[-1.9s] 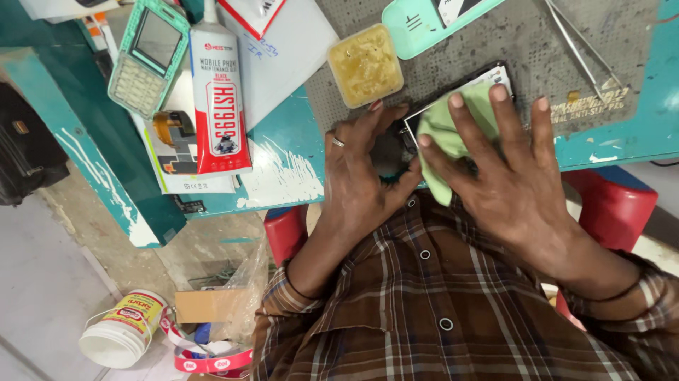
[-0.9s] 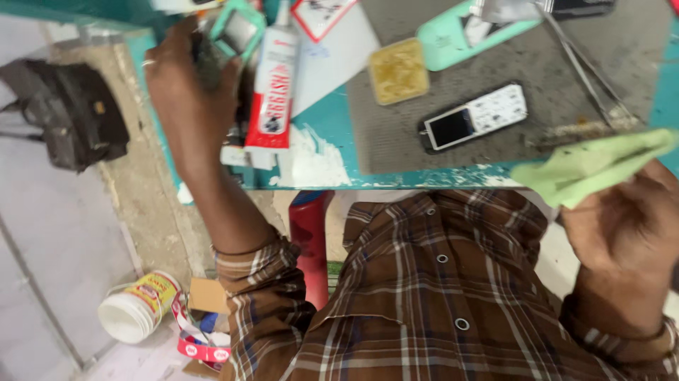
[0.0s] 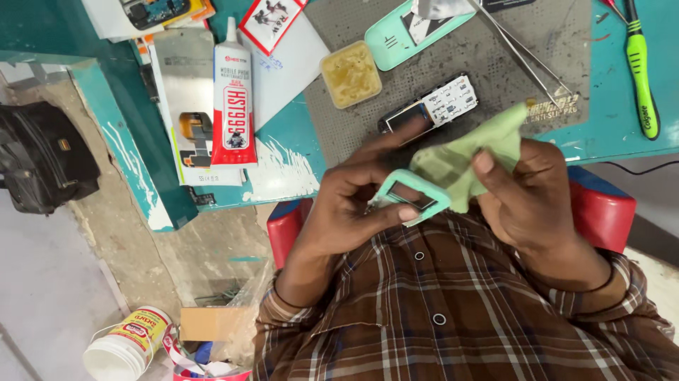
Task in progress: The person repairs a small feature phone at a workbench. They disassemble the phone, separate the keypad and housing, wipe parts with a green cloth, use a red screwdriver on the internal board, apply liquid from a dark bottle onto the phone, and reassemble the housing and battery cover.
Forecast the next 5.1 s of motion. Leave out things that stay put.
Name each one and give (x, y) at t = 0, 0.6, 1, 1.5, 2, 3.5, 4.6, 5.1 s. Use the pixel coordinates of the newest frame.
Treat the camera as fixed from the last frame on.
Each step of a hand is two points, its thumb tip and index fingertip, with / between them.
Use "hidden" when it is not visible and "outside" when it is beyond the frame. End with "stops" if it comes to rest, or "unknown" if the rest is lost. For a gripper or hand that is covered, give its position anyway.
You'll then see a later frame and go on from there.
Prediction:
light green cleaning cloth: (470, 159) (426, 219) (548, 101) hidden hidden (413, 155) (426, 125) (418, 140)
mint green phone front housing with keypad: (410, 197) (407, 244) (377, 183) (351, 180) (340, 172) (384, 185) (386, 177) (380, 176)
left hand: (406, 216)/(402, 194) (398, 253)/(393, 233) (388, 196)/(388, 179) (364, 189)/(357, 173) (349, 177)/(345, 163) (387, 219)/(391, 145) (392, 214)/(385, 139) (386, 206)/(373, 136)
right hand: (487, 163)/(471, 153) (441, 235)/(436, 213) (604, 66)/(581, 67) outside/(663, 18) (648, 45)/(650, 27) (396, 204)/(392, 189) (409, 186)/(400, 164) (413, 194)/(394, 173)

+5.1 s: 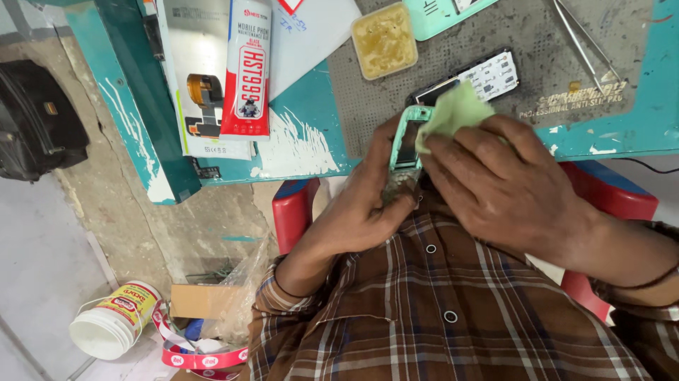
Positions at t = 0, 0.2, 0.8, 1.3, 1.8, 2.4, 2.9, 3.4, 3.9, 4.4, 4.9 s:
light green cleaning cloth: (454, 116) (411, 112) hidden hidden hidden hidden hidden hidden hidden hidden hidden
mint green phone front housing with keypad: (407, 155) (368, 135) (402, 166) (651, 79) (554, 67) (458, 104) (459, 102) (456, 94) (447, 91) (452, 104) (452, 107)
black feature phone body: (468, 84) (468, 84) (468, 84) (463, 87) (460, 100) (458, 104) (458, 102) (455, 92) (445, 87) (451, 104) (452, 109)
left hand: (410, 187)/(403, 111) (387, 163)/(362, 97) (405, 172)/(407, 130) (438, 128)/(421, 69) (421, 145)/(411, 70) (415, 137)/(413, 71) (413, 133)/(418, 65) (403, 115)/(421, 70) (408, 97)/(416, 75) (418, 130)/(420, 89) (415, 136)/(417, 89)
right hand: (442, 175)/(424, 152) (440, 121)/(413, 110) (430, 205)/(429, 169) outside/(645, 106) (558, 132)/(567, 75) (484, 136)/(478, 70) (490, 136)/(490, 68) (474, 134)/(470, 81) (462, 130)/(467, 85) (483, 139)/(484, 81) (496, 137)/(505, 87)

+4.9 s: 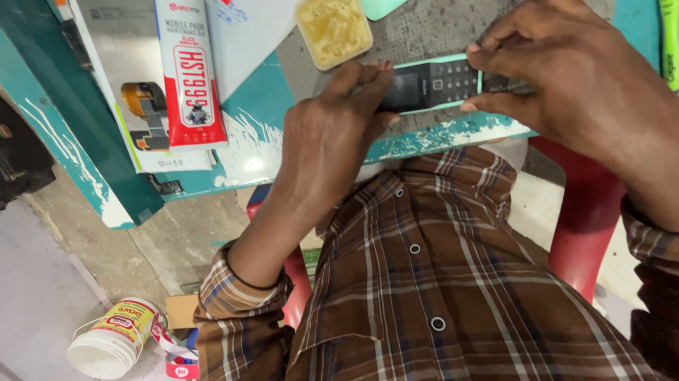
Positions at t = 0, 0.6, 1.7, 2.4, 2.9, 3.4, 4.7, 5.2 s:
mint green phone front housing with keypad: (426, 86) (428, 91) (429, 85) (430, 86) (434, 88) (441, 93) (423, 129) (405, 113)
black feature phone body: (426, 88) (427, 95) (429, 90) (431, 91) (434, 93) (441, 94) (424, 123) (405, 110)
left hand: (392, 119)/(388, 70) (403, 111)/(394, 79) (403, 107)/(396, 80) (404, 110)/(397, 81) (402, 113)/(396, 85) (395, 122)/(410, 97) (387, 125)/(378, 106) (402, 129)/(383, 83)
right hand: (474, 112)/(478, 59) (455, 97)/(448, 69) (430, 89)/(440, 79) (464, 63)/(452, 61) (446, 88)/(450, 72) (507, 69)/(506, 45) (474, 142)/(456, 98) (428, 135)/(424, 108)

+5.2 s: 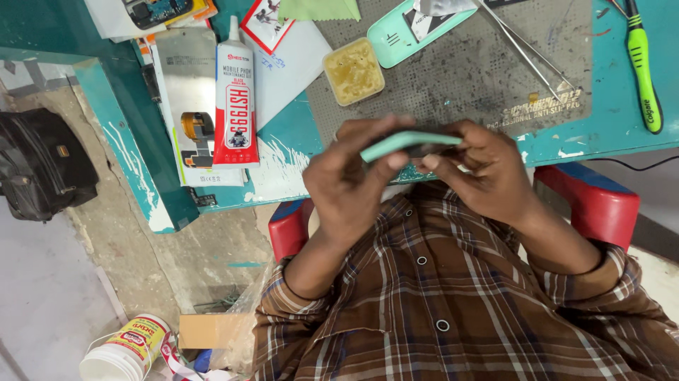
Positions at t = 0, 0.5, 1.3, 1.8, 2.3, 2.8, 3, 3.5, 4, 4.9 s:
mint green phone front housing with keypad: (412, 143) (433, 157) hidden hidden hidden hidden hidden hidden hidden hidden
black feature phone body: (412, 141) (434, 146) (418, 103) stops
red screwdriver: hidden outside outside outside (598, 46) (597, 115) (570, 165) (526, 182) (524, 183) (543, 127)
left hand: (407, 155)/(391, 118) (398, 175)/(402, 148) (361, 104)/(314, 63) (373, 88)/(342, 47) (396, 26)/(403, 20) (398, 138)/(381, 139) (407, 188)/(389, 178) (428, 198)/(412, 175) (427, 200)/(410, 177) (423, 149)/(380, 113)
right hand: (433, 163)/(430, 140) (459, 146)/(460, 125) (588, 49)/(585, 28) (607, 14)/outside (585, 77)/(604, 49) (573, 119)/(619, 92) (544, 164)/(668, 139) (501, 183)/(555, 162) (502, 184)/(575, 164) (515, 138)/(565, 129)

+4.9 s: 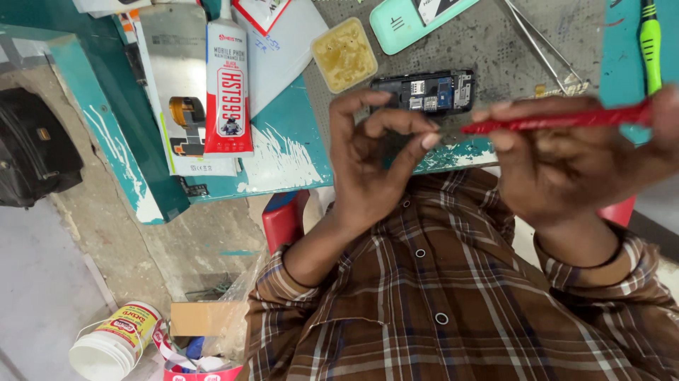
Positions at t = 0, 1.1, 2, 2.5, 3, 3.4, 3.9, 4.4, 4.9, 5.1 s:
black feature phone body: (422, 93) (422, 93) (427, 99) (425, 99) (419, 96) (419, 90) (413, 78) (416, 69) (412, 78) (411, 80)
red screwdriver: (557, 121) (569, 150) (453, 70) (438, 64) (422, 67) (429, 57) (420, 47) (425, 23) (427, 32) (421, 43)
left hand: (427, 141)/(386, 102) (430, 153)/(388, 75) (419, 99)/(401, 48) (418, 105)/(391, 45) (427, 116)/(387, 64) (430, 109)/(392, 52) (428, 98)/(390, 36) (426, 93)/(389, 26) (428, 99)/(387, 30) (425, 101)/(387, 32)
right hand: (524, 132)/(579, 123) (526, 153)/(663, 158) (430, 83)/(475, 56) (420, 77)/(456, 51) (422, 89)/(434, 64) (433, 80)/(441, 37) (415, 64)/(424, 17) (423, 49)/outside (409, 54)/outside (407, 57)/(420, 1)

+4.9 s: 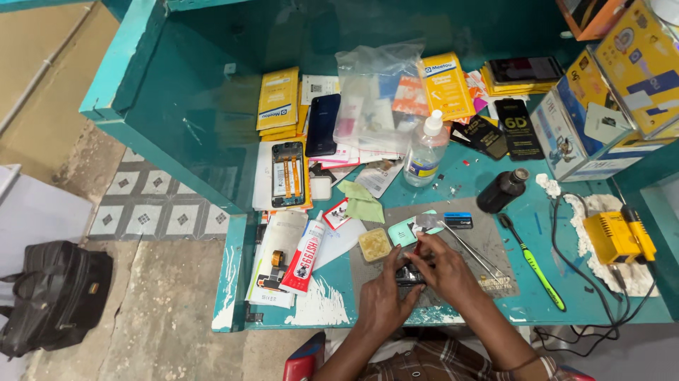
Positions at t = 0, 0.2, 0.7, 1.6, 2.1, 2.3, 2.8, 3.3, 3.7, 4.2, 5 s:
red screwdriver: (417, 244) (414, 249) (414, 255) (484, 264) (478, 258) (479, 259) (485, 255) (447, 227) (453, 224) (465, 223) (488, 260)
black and white phone battery: (421, 226) (421, 226) (421, 226) (421, 226) (421, 226) (421, 226) (421, 226) (417, 237) (412, 238) (391, 212) (392, 208)
metal tweezers: (470, 251) (470, 251) (470, 251) (470, 251) (470, 251) (470, 251) (470, 251) (468, 231) (467, 217) (470, 223) (477, 235)
clear sleeve with blue 'Curved' label: (445, 221) (445, 221) (445, 221) (445, 221) (445, 221) (445, 221) (445, 221) (459, 223) (463, 219) stops
left hand: (421, 287)/(395, 242) (419, 288)/(395, 242) (416, 293)/(393, 250) (419, 244)/(410, 222) (426, 234)/(426, 218) (421, 229)/(431, 214) (404, 229)/(428, 216) (400, 245)/(422, 216) (404, 244)/(414, 216) (392, 214)/(391, 198) (397, 239)/(395, 243)
right hand: (408, 256)/(418, 225) (407, 257)/(412, 229) (411, 264)/(417, 246) (459, 269)/(512, 257) (456, 266)/(508, 251) (456, 267)/(510, 251) (466, 257)/(498, 238) (446, 235)/(444, 205) (453, 229)/(453, 208) (458, 226)/(463, 211) (486, 260)/(502, 250)

